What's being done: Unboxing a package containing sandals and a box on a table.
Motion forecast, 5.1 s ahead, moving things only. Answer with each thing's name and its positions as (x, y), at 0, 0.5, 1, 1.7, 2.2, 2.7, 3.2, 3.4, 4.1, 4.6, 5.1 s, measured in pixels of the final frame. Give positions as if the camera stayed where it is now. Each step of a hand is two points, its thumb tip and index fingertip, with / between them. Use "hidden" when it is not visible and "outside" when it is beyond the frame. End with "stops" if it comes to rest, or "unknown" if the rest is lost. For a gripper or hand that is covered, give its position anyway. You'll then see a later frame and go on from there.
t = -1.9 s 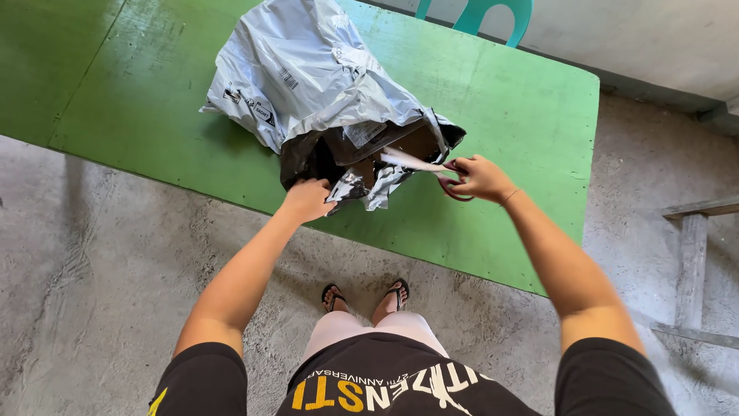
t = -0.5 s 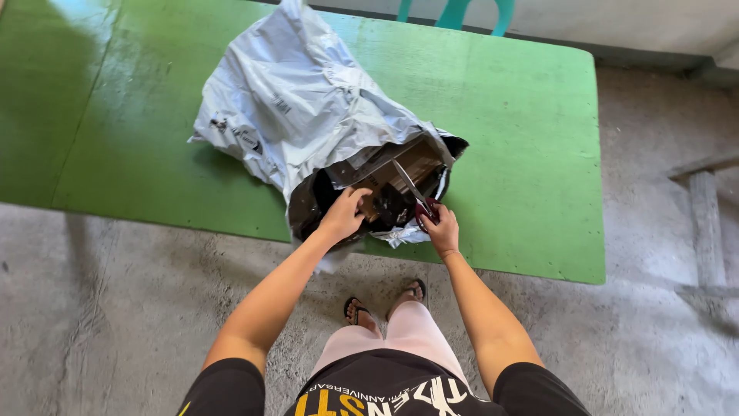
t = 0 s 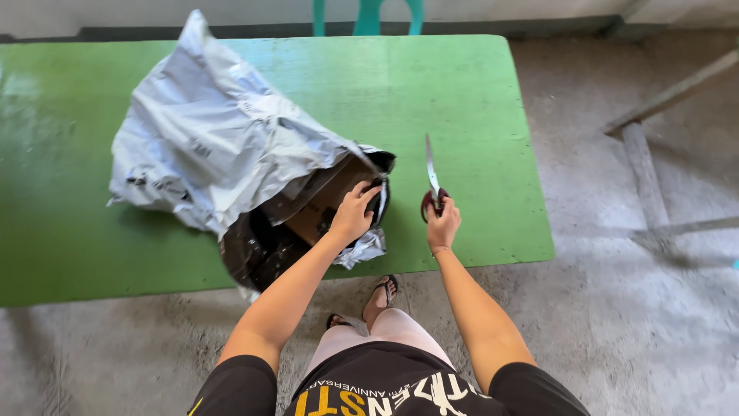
gray plastic mailer bag: (237, 150) (235, 152) (228, 153) (228, 153) (228, 153) (228, 153) (228, 153) (228, 153) (233, 150) (214, 157) (221, 163)
red-handled scissors: (434, 187) (453, 203) (459, 206) stops
clear zip bag with label: (303, 196) (303, 196) (325, 188) (313, 203) (342, 229) (437, 165) (461, 89) (456, 97) (412, 124) (401, 128) (408, 131)
brown sandal with black straps: hidden hidden hidden hidden (337, 236) (418, 171) (413, 113) (407, 110) (384, 141) (374, 145) (380, 148)
brown sandal with black straps: hidden hidden hidden hidden (358, 194) (459, 137) (459, 93) (456, 101) (422, 134) stops
left hand: (369, 214)/(380, 189) (392, 210)/(403, 182) (327, 210)/(321, 185) (330, 224)/(331, 219) (394, 265)/(395, 260) (399, 235)/(396, 216) (402, 112)/(404, 106) (395, 109)/(396, 105) (377, 162)/(372, 161) (352, 189)/(347, 196) (364, 199)/(363, 197)
right hand: (428, 203)/(440, 198) (449, 221)/(456, 217) (344, 198)/(343, 182) (344, 184)/(352, 179) (394, 206)/(391, 204) (487, 186)/(470, 181) (484, 142)/(463, 134) (480, 132)/(467, 126) (427, 168)/(429, 166) (427, 175)/(423, 176) (443, 177)/(450, 173)

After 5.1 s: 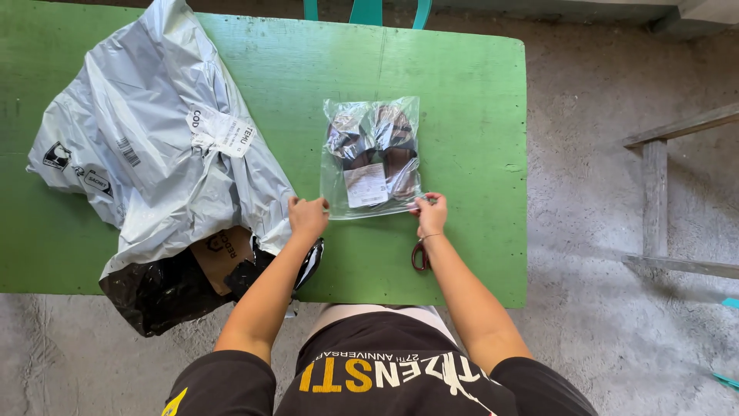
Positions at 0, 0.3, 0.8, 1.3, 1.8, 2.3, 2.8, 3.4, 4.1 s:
clear zip bag with label: (371, 158) (379, 156) (382, 161) (380, 156) (384, 151) (375, 141) (374, 158) (370, 169) (389, 161)
brown sandal with black straps: (352, 156) (360, 157) (361, 162) (360, 157) (366, 145) (358, 141) (355, 155) (351, 165) (371, 157)
brown sandal with black straps: (397, 150) (404, 149) (404, 154) (402, 153) (405, 148) (400, 141) (393, 146) (387, 172) (402, 153)
left hand: (325, 211)/(324, 209) (338, 216)/(337, 215) (352, 213)/(353, 211) (358, 200)/(358, 192) (360, 172)/(362, 168) (322, 148)/(322, 147) (368, 199)/(359, 187) (385, 154)/(379, 152) (378, 169)/(366, 156)
right hand: (417, 197)/(426, 193) (435, 199)/(445, 193) (364, 230)/(364, 219) (365, 203)/(366, 198) (369, 180)/(374, 178) (439, 175)/(445, 175) (437, 152)/(440, 146) (389, 196)/(388, 188) (413, 156)/(402, 146)

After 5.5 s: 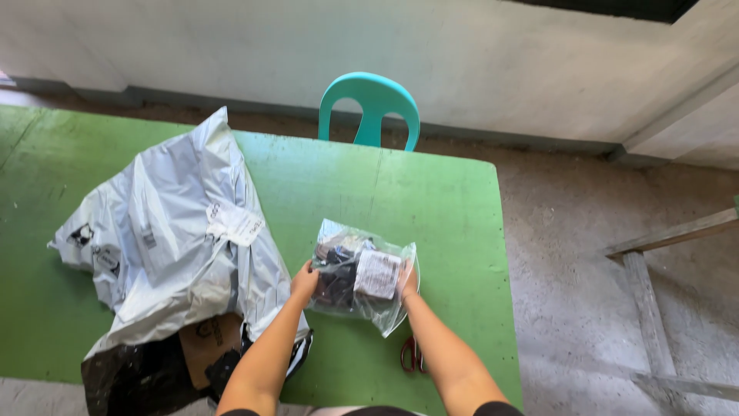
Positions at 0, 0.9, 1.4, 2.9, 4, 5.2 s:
clear zip bag with label: (361, 275) (342, 259) stops
brown sandal with black straps: (346, 291) (454, 266) (384, 209) (328, 224) (318, 224) (328, 239)
brown sandal with black straps: (360, 257) (460, 226) (420, 180) (368, 202) (394, 204) (390, 228)
left hand: (318, 270)/(309, 259) (286, 259)/(285, 267) (376, 261)/(371, 225) (333, 240)/(335, 229) (324, 248)/(329, 233) (324, 245)/(338, 247)
right hand: (401, 263)/(400, 259) (493, 248)/(495, 243) (435, 234)/(420, 224) (397, 246)/(379, 239) (382, 264)/(369, 238) (389, 260)/(384, 252)

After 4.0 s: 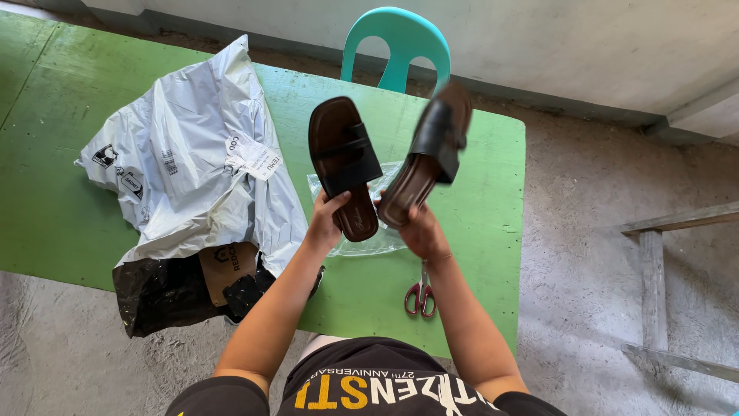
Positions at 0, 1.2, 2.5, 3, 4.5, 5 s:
clear zip bag with label: (369, 208) (369, 208) (369, 208) (369, 208) (366, 130) (372, 126)
brown sandal with black straps: (344, 169) (352, 186) (354, 224) (365, 219) (419, 243) (413, 255)
brown sandal with black straps: (426, 154) (415, 182) (396, 218) (406, 210) (440, 214) (427, 224)
left hand: (349, 193)/(355, 179) (348, 191)/(361, 196) (358, 242)/(334, 233) (363, 228)/(357, 225) (370, 218)/(366, 202) (364, 200)/(362, 198)
right hand: (407, 214)/(395, 188) (411, 213)/(406, 205) (390, 243)/(403, 229) (401, 236)/(407, 227) (459, 252)/(458, 242) (454, 258)/(448, 250)

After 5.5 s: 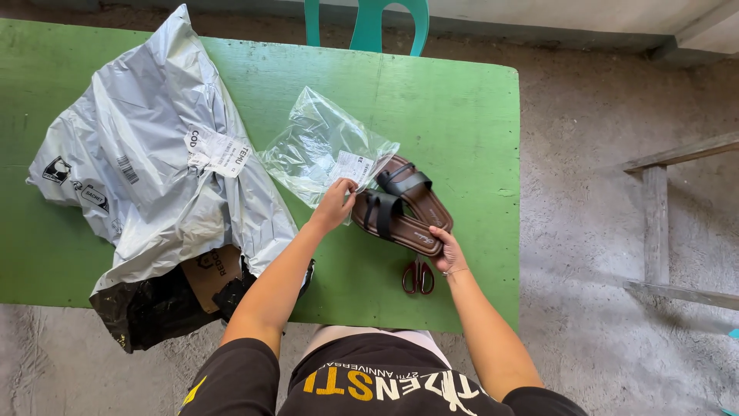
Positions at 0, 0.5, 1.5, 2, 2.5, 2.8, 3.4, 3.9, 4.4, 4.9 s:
clear zip bag with label: (327, 153) (318, 156) (345, 134) (320, 166) (383, 172) (355, 172) (345, 166) (361, 176) (355, 183) (350, 187)
brown sandal with black straps: (395, 224) (378, 232) (376, 217) (355, 221) (367, 175) (343, 177) (329, 181) (347, 193) (345, 202) (347, 205)
brown sandal with black straps: (413, 193) (388, 196) (396, 186) (373, 195) (405, 169) (371, 166) (354, 157) (367, 160) (352, 167) (344, 171)
left hand: (354, 194)/(353, 191) (364, 202)/(350, 177) (361, 187)/(365, 182) (371, 192)/(378, 173) (384, 241)/(403, 225) (407, 235)/(409, 208) (350, 233)/(340, 229) (364, 200)/(362, 177) (354, 207)/(354, 185) (367, 199)/(361, 179)
right hand: (432, 228)/(429, 218) (411, 235)/(407, 222) (406, 226)/(404, 216) (388, 223)/(386, 204) (401, 204)/(389, 199) (403, 206)/(399, 197) (414, 174)/(417, 173) (430, 164)/(432, 165) (396, 181)/(402, 191) (395, 178)/(414, 165)

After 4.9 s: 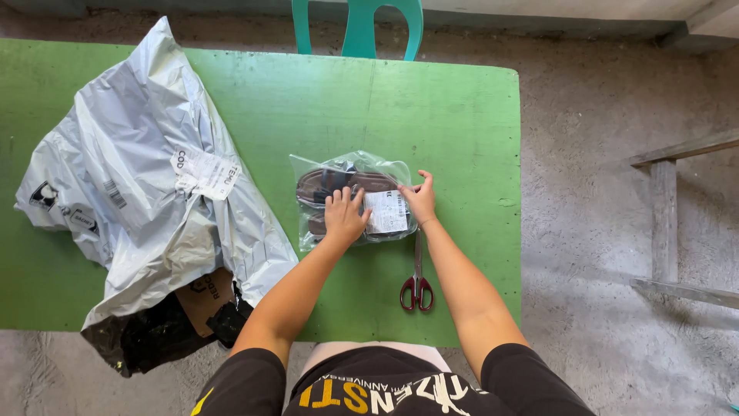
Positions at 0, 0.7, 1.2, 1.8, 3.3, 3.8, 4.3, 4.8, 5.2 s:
clear zip bag with label: (353, 201) (357, 205) (354, 187) (355, 190) (480, 148) (464, 142) stops
brown sandal with black straps: (350, 220) (352, 226) (352, 211) (359, 214) (465, 149) (446, 143) stops
brown sandal with black straps: (346, 186) (351, 189) (349, 178) (351, 179) (505, 149) (484, 144) stops
brown cardboard box: (204, 297) (204, 297) (204, 297) (204, 297) (204, 297) (204, 297) (204, 297) (233, 256) (236, 268)
left hand: (371, 213)/(364, 192) (396, 136)/(396, 134) (374, 109)/(374, 111) (331, 143)/(318, 120) (427, 208)/(422, 203) (365, 233)/(368, 224) (211, 288)/(216, 279) (221, 269)/(211, 256) (219, 268)/(225, 268)
right hand: (399, 188)/(418, 173) (401, 140)/(400, 138) (404, 163)/(406, 165) (429, 210)/(436, 213) (492, 182)/(517, 162) (372, 243)/(369, 221) (244, 307)/(231, 296) (272, 252)/(282, 233) (276, 258)/(290, 248)

